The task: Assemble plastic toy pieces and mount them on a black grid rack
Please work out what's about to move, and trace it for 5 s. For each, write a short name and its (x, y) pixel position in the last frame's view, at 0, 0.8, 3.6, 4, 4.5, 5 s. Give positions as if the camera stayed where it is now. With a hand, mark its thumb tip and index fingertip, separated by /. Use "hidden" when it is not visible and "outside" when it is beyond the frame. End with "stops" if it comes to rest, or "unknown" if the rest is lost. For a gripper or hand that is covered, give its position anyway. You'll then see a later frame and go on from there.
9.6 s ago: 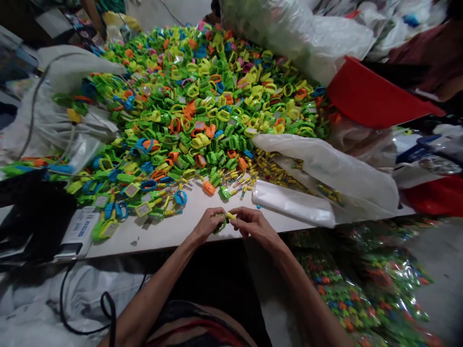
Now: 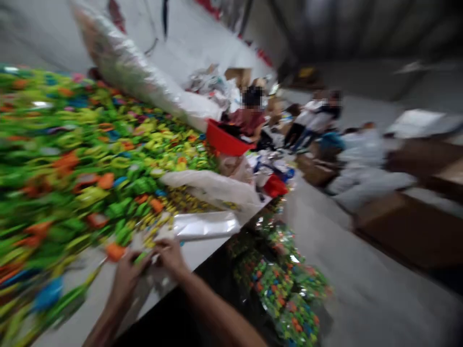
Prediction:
green toy watch: (141, 258) (142, 271) hidden hidden hidden hidden
green toy watch: hidden hidden (143, 269) (141, 270) (144, 272) (123, 270)
small yellow toy stick: hidden hidden hidden (148, 262) (149, 263) (132, 263)
left hand: (160, 240)/(154, 247) (151, 269)/(149, 259) (172, 249)/(167, 245) (155, 269)/(152, 261) (155, 272)/(155, 263) (130, 272)/(128, 269)
right hand: (150, 244)/(149, 246) (145, 258)/(145, 266) (146, 265)/(154, 270) (147, 265)/(150, 264) (150, 266)/(149, 265) (133, 255)/(133, 260)

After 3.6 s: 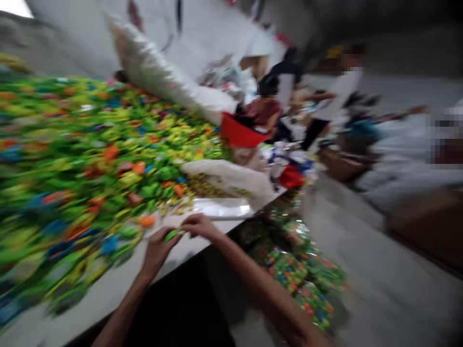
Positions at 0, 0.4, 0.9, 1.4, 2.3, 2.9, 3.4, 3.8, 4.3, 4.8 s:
green toy watch: (171, 235) (169, 236) (171, 240) (155, 237) hidden hidden hidden hidden hidden hidden
small yellow toy stick: hidden (175, 229) (175, 231) (162, 232) hidden hidden hidden hidden hidden hidden
green toy watch: hidden hidden hidden hidden (163, 218) (161, 232) (164, 235) (164, 238) (161, 240) (158, 241)
small yellow toy stick: hidden hidden hidden hidden (175, 210) (173, 215) (172, 221) (170, 226) (163, 228) (162, 229)
left hand: (193, 222)/(189, 220) (180, 236)/(177, 231) (180, 240)/(179, 234) (160, 239)/(158, 237) (165, 220)/(162, 218) (173, 226)/(169, 228) (174, 231)/(170, 235) (174, 233)/(169, 238) (172, 239)/(167, 239) (167, 236)/(162, 239)
right hand: (174, 230)/(180, 235) (175, 231)/(176, 232) (176, 233)/(176, 233) (163, 225)/(162, 230) (172, 215)/(175, 213) (169, 220)/(175, 216) (166, 225)/(173, 221) (166, 228)/(172, 225) (160, 231)/(166, 228) (158, 231)/(165, 227)

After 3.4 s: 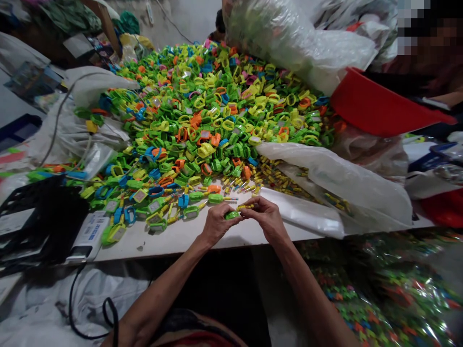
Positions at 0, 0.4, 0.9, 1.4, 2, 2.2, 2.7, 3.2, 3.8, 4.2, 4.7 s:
green toy watch: (231, 215) (231, 217) (227, 216) (225, 217) (227, 221) (222, 218) hidden hidden hidden hidden hidden
small yellow toy stick: (246, 206) (242, 210) (234, 209) (234, 210) (232, 217) (228, 215) hidden hidden hidden hidden hidden
green toy watch: hidden hidden hidden hidden hidden hidden hidden (219, 185) (233, 204) (226, 219) (224, 224)
small yellow toy stick: hidden hidden hidden hidden hidden hidden hidden hidden (245, 196) (236, 209) (233, 216)
left hand: (243, 216)/(237, 217) (242, 218)/(236, 219) (237, 221)/(232, 219) (234, 217)/(228, 217) (233, 224)/(232, 219) (228, 223)/(225, 220) (208, 182)/(204, 182) (220, 188)/(218, 187) (236, 197)/(234, 201) (230, 212)/(230, 216) (231, 216)/(227, 222)
right hand: (240, 209)/(245, 206) (238, 211)/(243, 209) (231, 212)/(236, 209) (230, 210)/(235, 208) (230, 217)/(231, 217) (227, 217)/(228, 217) (228, 189)/(227, 191) (231, 186)/(234, 184) (244, 199)/(244, 198) (238, 209)/(233, 207) (236, 214)/(232, 218)

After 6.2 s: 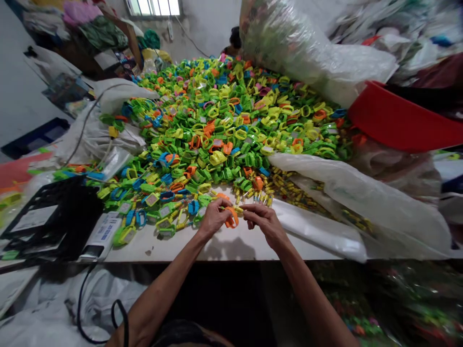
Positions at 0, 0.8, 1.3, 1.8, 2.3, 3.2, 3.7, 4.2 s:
orange toy watch: (231, 217) (231, 234) (229, 239) (202, 219) (197, 214) stops
small yellow toy stick: (239, 210) (242, 221) (241, 231) hidden hidden hidden hidden hidden
green toy watch: hidden hidden hidden hidden (233, 175) (232, 231) (231, 240) (228, 235)
left hand: (230, 212)/(231, 209) (237, 228)/(237, 229) (236, 234)/(236, 238) (219, 199)/(218, 197) (238, 185)/(244, 180) (235, 229)/(239, 230) (243, 233)/(237, 237) (239, 235)/(234, 237)
right hand: (243, 212)/(239, 209) (247, 218)/(243, 222) (246, 225)/(242, 231) (246, 201)/(246, 203) (251, 203)/(249, 204) (243, 223)/(243, 220) (245, 230)/(245, 229) (241, 231)/(240, 229)

